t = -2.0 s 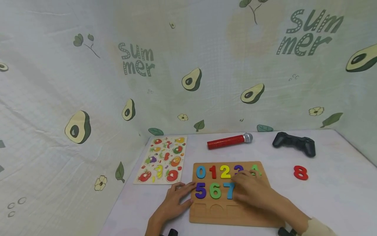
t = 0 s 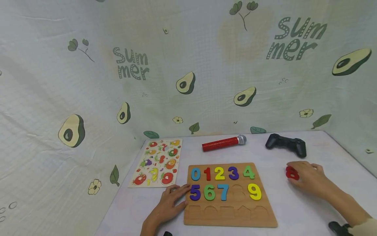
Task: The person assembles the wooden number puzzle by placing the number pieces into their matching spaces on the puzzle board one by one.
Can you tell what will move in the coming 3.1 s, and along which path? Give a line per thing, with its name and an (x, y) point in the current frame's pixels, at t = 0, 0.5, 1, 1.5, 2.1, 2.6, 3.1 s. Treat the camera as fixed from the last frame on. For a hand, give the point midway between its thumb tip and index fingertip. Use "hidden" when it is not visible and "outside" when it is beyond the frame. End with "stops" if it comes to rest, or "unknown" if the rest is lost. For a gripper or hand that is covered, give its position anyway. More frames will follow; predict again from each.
red number 8 puzzle piece: (293, 173) (292, 172) (290, 174) (284, 176) (274, 178) (265, 182) (256, 186)
right hand: (293, 176) (297, 176) (294, 177) (287, 181) (277, 184) (267, 188) (258, 190)

